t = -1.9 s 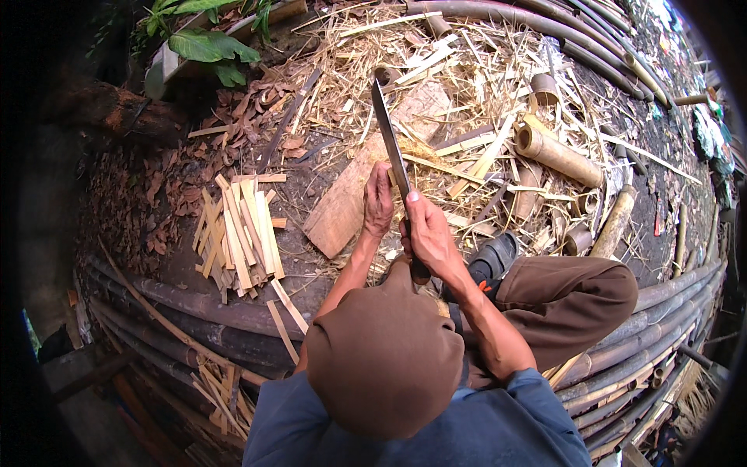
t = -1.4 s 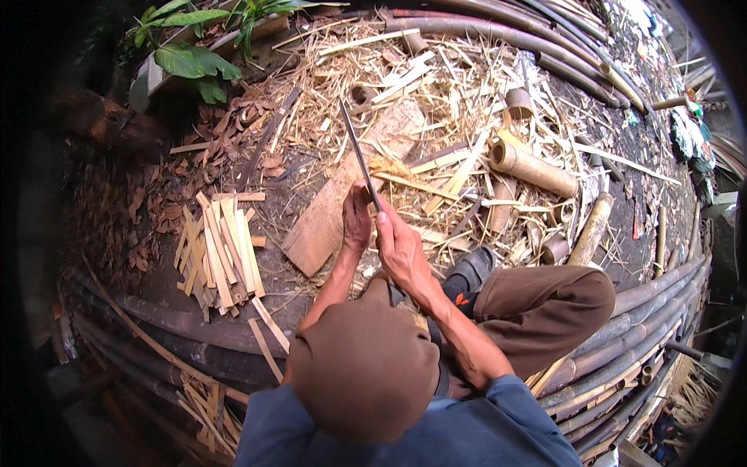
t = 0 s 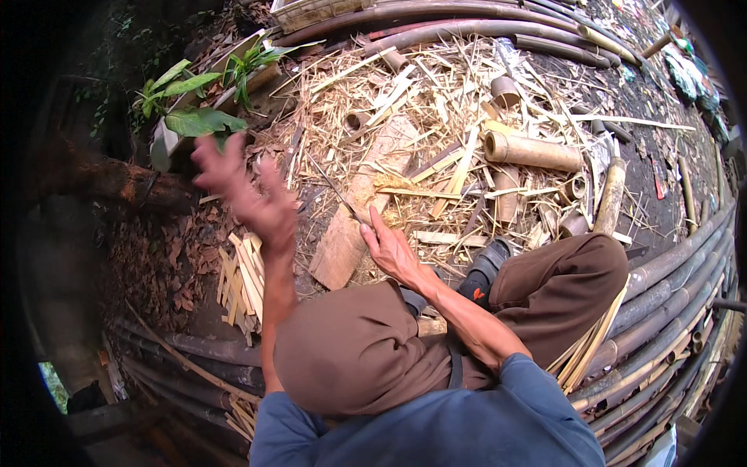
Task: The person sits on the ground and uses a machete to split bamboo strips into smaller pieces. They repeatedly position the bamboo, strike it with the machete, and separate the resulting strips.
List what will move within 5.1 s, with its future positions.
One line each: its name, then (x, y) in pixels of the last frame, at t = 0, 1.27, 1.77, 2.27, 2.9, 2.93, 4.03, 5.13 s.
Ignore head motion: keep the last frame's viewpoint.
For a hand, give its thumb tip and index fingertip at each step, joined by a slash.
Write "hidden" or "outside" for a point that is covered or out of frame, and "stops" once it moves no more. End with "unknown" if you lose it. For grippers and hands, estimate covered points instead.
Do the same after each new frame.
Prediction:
machete with dark handle: (354, 212) (359, 211) (369, 214) (366, 218) (343, 234) (347, 236) (405, 234) (405, 234)
thick pale bamboo slat: (363, 211) (323, 203) (335, 216) (340, 218) (344, 222) (344, 222) (330, 239) (324, 269)
thin flat bamboo strip: hidden hidden hidden hidden (421, 209) (421, 209) (423, 202) (358, 192)
left hand: (267, 156)/(240, 131) (313, 271)/(320, 273) (296, 216)/(318, 226) (297, 218)/(315, 231) (305, 223)/(321, 236) (305, 224)/(321, 236) (286, 261)/(304, 268) (355, 198)/(359, 197)
right hand: (365, 228)/(375, 205) (361, 238)/(368, 235) (377, 244)/(388, 242) (371, 248)/(378, 249) (366, 263)/(373, 263) (370, 261)/(376, 263) (454, 208)/(454, 190) (383, 238)/(382, 240)

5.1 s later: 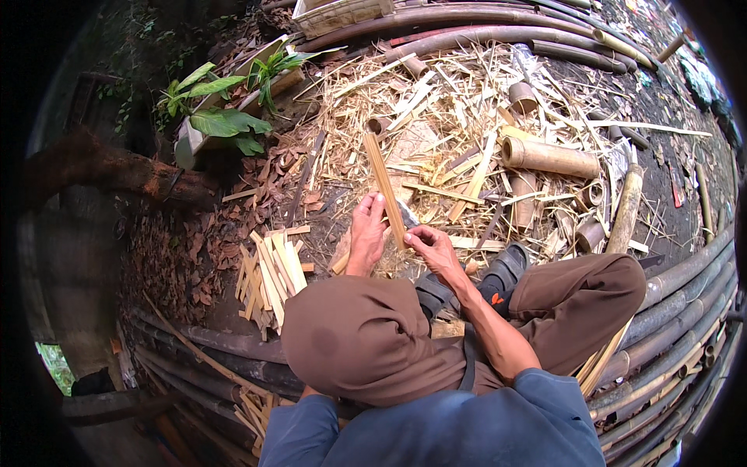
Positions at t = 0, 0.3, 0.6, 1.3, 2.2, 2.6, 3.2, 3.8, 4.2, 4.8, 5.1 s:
machete with dark handle: (425, 233) (425, 233) (425, 233) (425, 233) (423, 233) (372, 246) (403, 234) (414, 232) (417, 223) (450, 192) (429, 219)
thin flat bamboo strip: (384, 190) (381, 206) (378, 216) (373, 208) (332, 226) (355, 220) (353, 217) (365, 204) (358, 185) (367, 224) (367, 218)
left hand: (381, 196)/(386, 196) (378, 203)/(386, 203) (375, 208)/(385, 208) (368, 206)/(380, 197) (313, 217)/(320, 211) (330, 222)/(342, 234) (344, 215)/(348, 228) (357, 201)/(358, 208) (357, 191)/(363, 193) (358, 243)/(371, 239) (359, 206)/(371, 196)
right hand: (406, 237)/(406, 239) (397, 249)/(400, 253) (415, 232)/(415, 234) (392, 249)/(391, 264) (433, 256)/(444, 250) (394, 269)/(402, 266) (408, 251)/(417, 258) (425, 246)/(432, 255) (420, 249)/(430, 245) (452, 221)/(461, 219) (433, 238)/(445, 231)

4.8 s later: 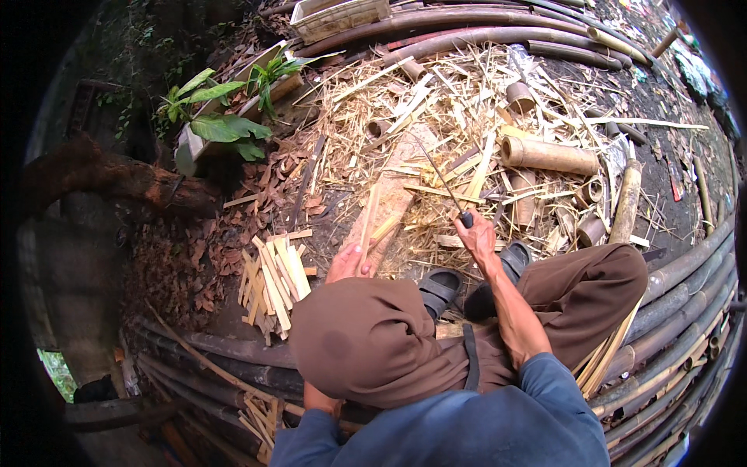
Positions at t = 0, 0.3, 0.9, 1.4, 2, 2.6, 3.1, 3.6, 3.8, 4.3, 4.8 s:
machete with dark handle: (449, 193) (429, 220) (431, 226) (431, 226) (431, 226) (431, 226) (431, 226) (426, 232) (430, 231) (413, 226) (371, 246)
thin flat bamboo strip: (369, 225) (368, 220) (378, 186) (408, 201) (422, 213) (416, 216) (392, 211) (359, 234) (373, 237) (351, 227) (354, 221)
left hand: (360, 245)/(373, 241) (360, 208)/(372, 198) (377, 203)/(385, 200) (400, 227)/(398, 220) (412, 243)/(414, 252) (408, 242)/(414, 256) (392, 235)/(400, 232) (353, 242)/(360, 244) (363, 255)/(370, 253) (333, 238)/(324, 230) (326, 227)/(319, 219)
right hand: (453, 221)/(461, 219) (435, 238)/(446, 231) (403, 225)/(399, 235) (414, 221)/(408, 230) (415, 221)/(420, 225) (419, 221)/(415, 224) (420, 231)/(420, 234) (440, 243)/(448, 237) (442, 263)/(448, 243) (423, 253)/(436, 247) (393, 266)/(400, 265)

